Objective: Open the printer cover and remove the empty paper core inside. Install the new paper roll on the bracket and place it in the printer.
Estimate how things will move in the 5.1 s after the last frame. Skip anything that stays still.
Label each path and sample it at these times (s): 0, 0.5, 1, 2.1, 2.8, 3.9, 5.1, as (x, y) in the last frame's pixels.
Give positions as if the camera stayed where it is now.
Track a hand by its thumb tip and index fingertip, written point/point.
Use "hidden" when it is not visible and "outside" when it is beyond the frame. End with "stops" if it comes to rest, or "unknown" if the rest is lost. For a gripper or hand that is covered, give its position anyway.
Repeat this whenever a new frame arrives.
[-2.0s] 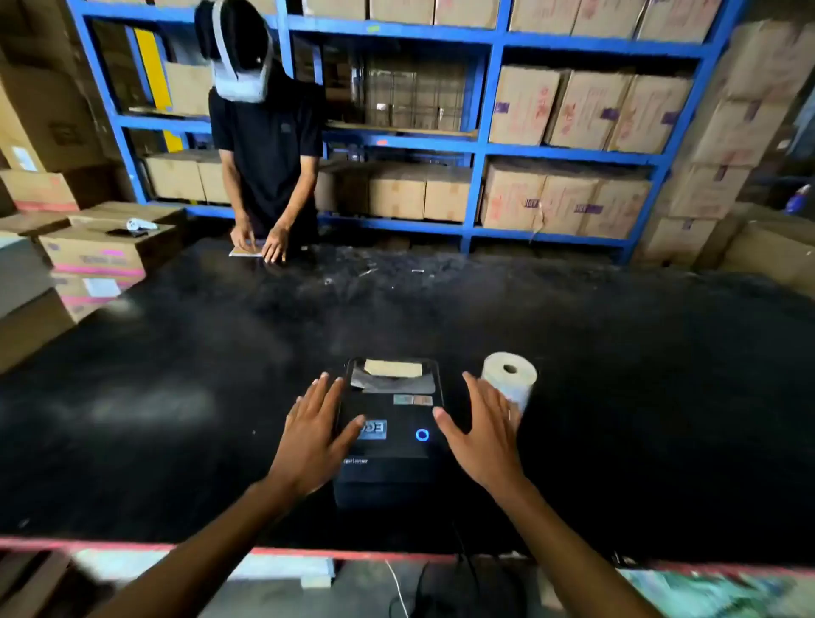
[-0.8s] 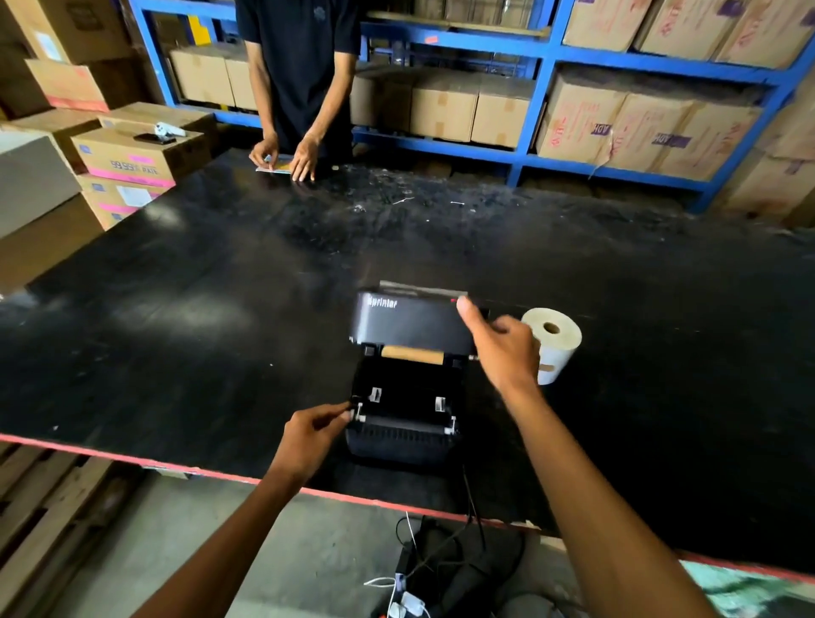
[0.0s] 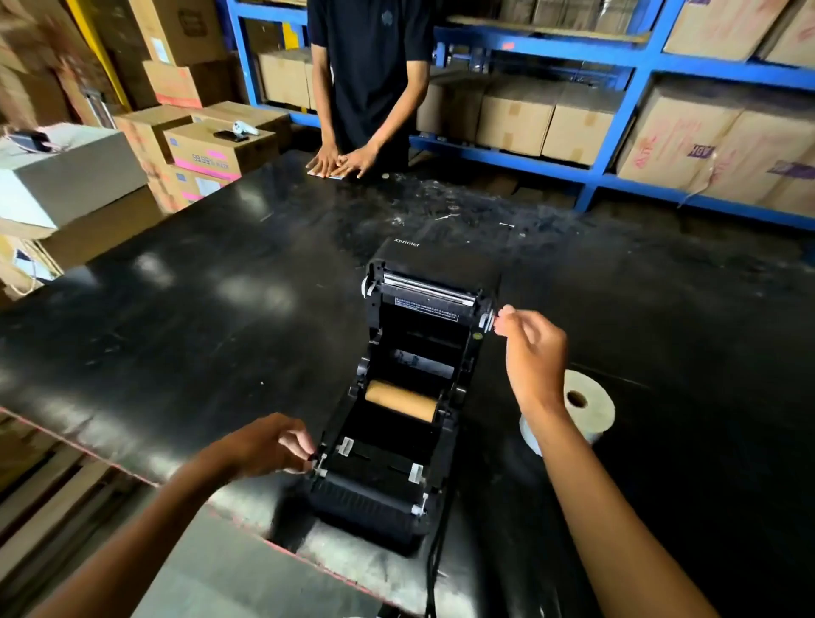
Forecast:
white paper roll: (579, 410) (579, 410) (579, 410) (579, 410) (579, 410) (584, 432) (589, 421)
brown cardboard core: (401, 400) (401, 401) (493, 387) (570, 515) (559, 512) stops
black roll spindle: (442, 410) (437, 411) (544, 396) (607, 521) (559, 554) stops
black spindle end plate: (362, 382) (366, 386) (449, 363) (542, 476) (542, 476) hidden hidden
strip of brown tape: (554, 442) (554, 442) (554, 442) (554, 442) (554, 442) (591, 443) (657, 551)
left hand: (303, 466)/(309, 459) (367, 391)/(364, 382) (454, 379)/(454, 355) (561, 520)/(561, 500) (540, 517)/(540, 493) (575, 409)/(578, 431) (578, 409)/(581, 418)
right hand: (508, 311)/(497, 317) (430, 420)/(436, 406) (519, 408)/(544, 386) (607, 526)/(611, 508) (600, 555)/(601, 546) (612, 427)/(609, 428) (653, 529)/(656, 534)

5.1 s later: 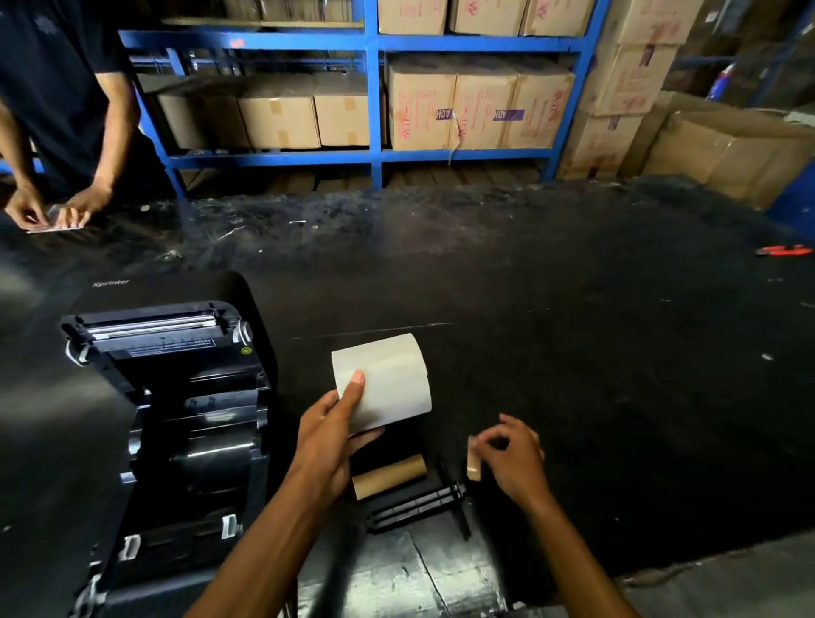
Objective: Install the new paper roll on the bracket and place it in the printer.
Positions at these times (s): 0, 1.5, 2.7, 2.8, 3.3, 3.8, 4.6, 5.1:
white paper roll: (382, 381) (369, 385) (431, 378) (439, 378) (450, 387) (415, 380) (255, 408) (158, 436)
black roll spindle: (420, 507) (462, 377) (397, 371) (391, 371) (399, 376) (364, 373) hidden hidden
black spindle end plate: hidden hidden hidden hidden (354, 438) (353, 360) (177, 413) hidden
strip of brown tape: (474, 459) (478, 475) stops
left hand: (361, 376)/(372, 382) (334, 392)/(348, 391) (392, 352)/(399, 361) (370, 347)/(386, 362) (360, 451)/(351, 430) (353, 386)/(346, 360) (156, 413)/(184, 398) (96, 442)/(113, 437)
right hand: (471, 441)/(474, 444) (502, 372)/(514, 370) (447, 355)/(444, 349) (457, 354)/(450, 357) (473, 363)/(461, 365) (434, 355)/(427, 359) (258, 386)/(271, 370) (149, 424)/(205, 370)

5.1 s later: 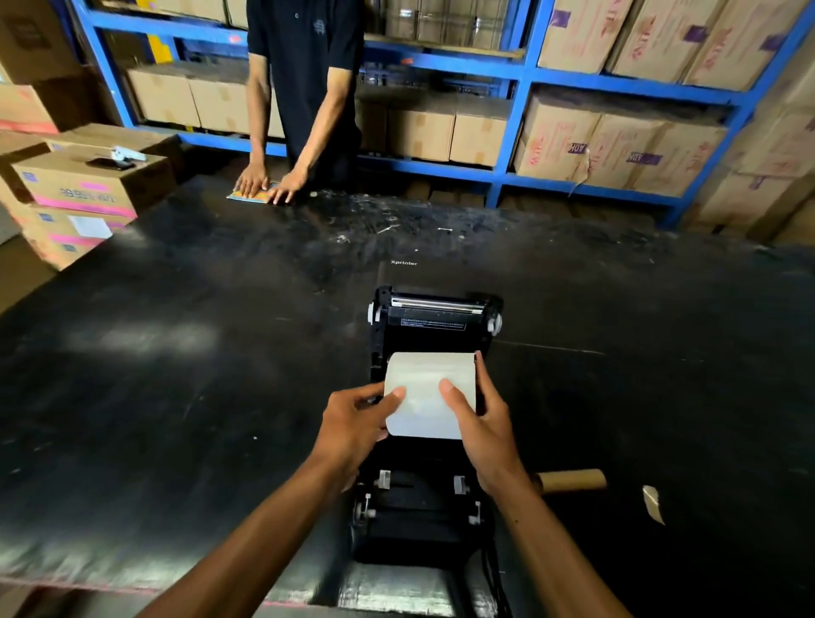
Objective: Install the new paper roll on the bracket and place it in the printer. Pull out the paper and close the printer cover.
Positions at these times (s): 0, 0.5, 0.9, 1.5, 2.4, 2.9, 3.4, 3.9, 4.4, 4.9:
white paper roll: (430, 395) (422, 398) (427, 409) (427, 412) (427, 420) stops
left hand: (404, 388)/(412, 387) (398, 401)/(402, 392) (405, 415)/(409, 413) (402, 422)/(406, 408) (401, 433)/(386, 449) (400, 446)/(390, 461) (389, 455)/(372, 481) (390, 456)/(372, 477) (386, 463)/(378, 478) (380, 457)/(378, 468)
right hand: (440, 384)/(468, 350) (429, 394)/(458, 352) (435, 415)/(459, 372) (435, 420)/(461, 373) (453, 445)/(465, 466) (461, 461)/(459, 469) (452, 460)/(451, 467) (453, 464)/(452, 473) (451, 466)/(453, 477) (458, 462)/(453, 467)

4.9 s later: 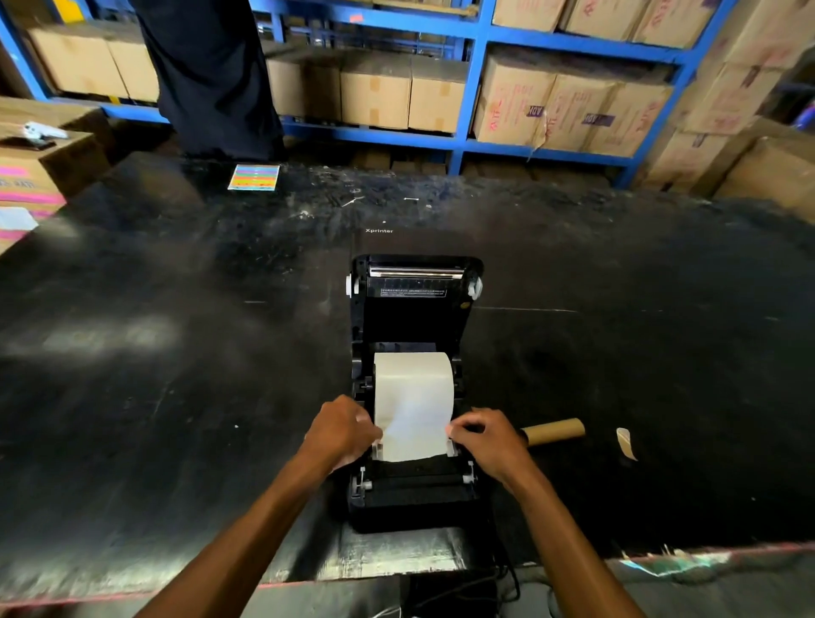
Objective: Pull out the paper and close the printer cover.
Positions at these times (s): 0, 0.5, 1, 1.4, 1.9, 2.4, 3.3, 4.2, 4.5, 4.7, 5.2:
black label printer with hinged cover: (413, 376) (413, 376) (413, 376) (413, 376) (413, 376) (413, 376) (413, 376) (406, 395) (409, 412) (407, 423) (407, 418)
white paper roll: (414, 395) (413, 396) (412, 397) (413, 399) (413, 401) (420, 412) (423, 424) (434, 548) stops
left hand: (370, 431)/(369, 442) (372, 424)/(370, 437) (372, 429)/(370, 443) (376, 433)/(375, 443) (372, 435)/(374, 446) (402, 522)/(407, 508) (377, 529)/(378, 538) (331, 458)/(359, 483) (309, 457)/(334, 477) (326, 455)/(326, 458) (366, 474)/(370, 498)
right hand: (447, 427)/(443, 432) (445, 433)/(443, 438) (445, 424)/(444, 433) (446, 430)/(447, 437) (444, 530)/(444, 490) (465, 514)/(453, 506) (465, 579)/(452, 559) (450, 291)/(448, 279) (466, 433)/(476, 375) (457, 487)/(473, 407) (473, 464)/(461, 450)

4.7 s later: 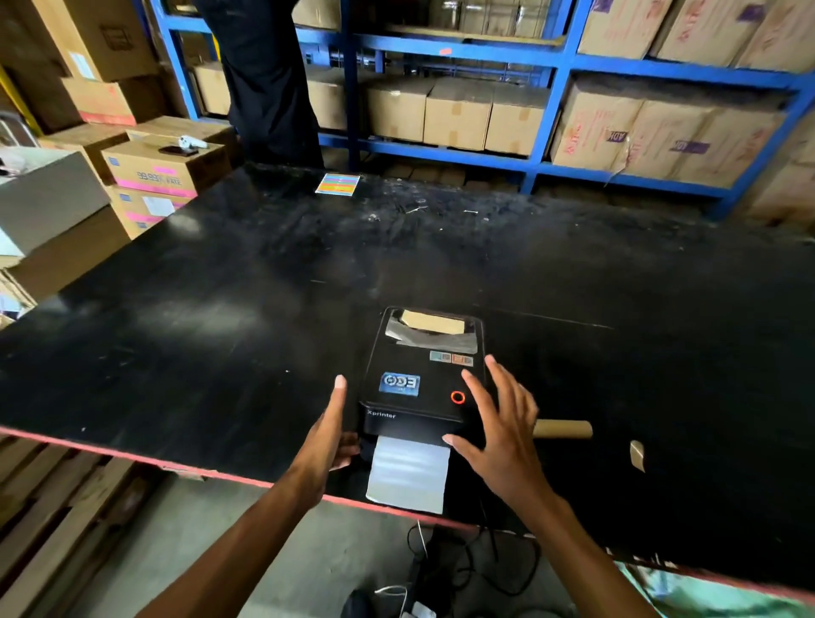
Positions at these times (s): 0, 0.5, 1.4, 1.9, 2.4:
left hand: (340, 379)/(347, 399) (372, 408)/(374, 433) stops
right hand: (445, 436)/(467, 370) (463, 422)/(458, 411) stops

